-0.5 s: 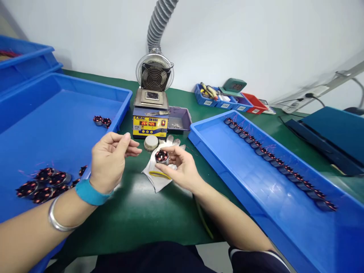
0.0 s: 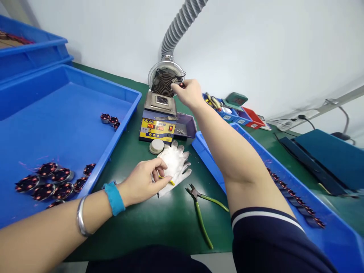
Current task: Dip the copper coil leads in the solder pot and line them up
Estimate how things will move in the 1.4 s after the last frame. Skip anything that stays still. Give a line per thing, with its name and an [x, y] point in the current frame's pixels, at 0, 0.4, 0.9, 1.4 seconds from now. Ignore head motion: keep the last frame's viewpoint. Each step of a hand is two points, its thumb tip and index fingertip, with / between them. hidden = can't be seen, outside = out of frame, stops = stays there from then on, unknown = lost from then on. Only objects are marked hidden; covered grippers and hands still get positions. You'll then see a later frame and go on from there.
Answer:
copper wound coil: [181, 84] [166, 84] [166, 86] [172, 77]
right hand: [173, 83]/[176, 91] [162, 83]/[166, 82] [161, 87]/[167, 84] [165, 77]/[172, 78]

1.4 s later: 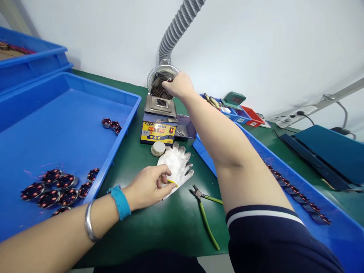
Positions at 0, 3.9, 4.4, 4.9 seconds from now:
copper wound coil: [170, 80] [309, 214] hidden hidden
copper wound coil: [107, 123] [107, 123] [107, 123] [97, 121]
right hand: [164, 80]/[170, 81] [312, 211]/[313, 210] [239, 208]/[236, 201] [204, 228]/[202, 223]

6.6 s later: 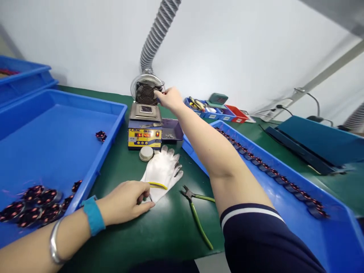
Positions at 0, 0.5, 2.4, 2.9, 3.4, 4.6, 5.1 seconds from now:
copper wound coil: [163, 93] [153, 93] [294, 198] hidden hidden hidden hidden
copper wound coil: [101, 136] [101, 136] [101, 136] [101, 136] [93, 128] [170, 157] [156, 135]
right hand: [155, 88]/[160, 95] [148, 93]/[153, 90] [291, 194]/[304, 200] unknown

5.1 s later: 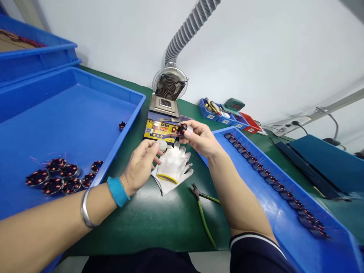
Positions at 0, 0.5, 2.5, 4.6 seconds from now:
copper wound coil: [183, 130] [187, 149] [179, 86] hidden
left hand: [160, 142]/[161, 146] [158, 141]/[159, 149] [173, 170]/[170, 159] [128, 120]/[122, 122]
right hand: [183, 132]/[180, 125] [186, 159]/[180, 144] [168, 84]/[174, 88] [266, 187]/[262, 181]

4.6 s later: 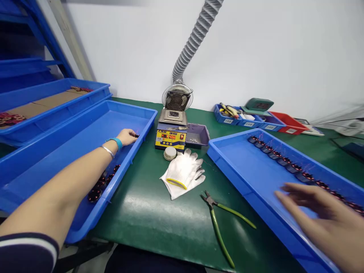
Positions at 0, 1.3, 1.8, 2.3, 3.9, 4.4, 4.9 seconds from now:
copper wound coil: [135, 136] [181, 98] [179, 104] hidden hidden hidden hidden
copper wound coil: [117, 168] [117, 168] [117, 168] [117, 168] [117, 168] [119, 164] [129, 145]
left hand: [142, 132]/[138, 134] [181, 191]/[178, 175] [180, 191]/[178, 177] [179, 190]/[178, 176] [116, 155]/[113, 140] [117, 169]/[122, 164] [136, 148]/[134, 146]
right hand: [286, 193]/[284, 187] [176, 99]/[180, 102] [175, 102]/[179, 104] unknown

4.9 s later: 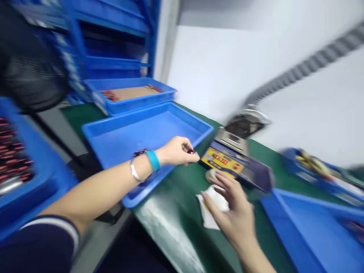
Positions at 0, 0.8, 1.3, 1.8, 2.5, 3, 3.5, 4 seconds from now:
copper wound coil: [189, 150] [228, 188] hidden hidden [225, 188] [239, 186] [237, 181] [233, 185]
left hand: [196, 157]/[193, 153] [226, 204]/[220, 196] unknown
right hand: [205, 192]/[214, 175] [217, 194]/[222, 181] unknown

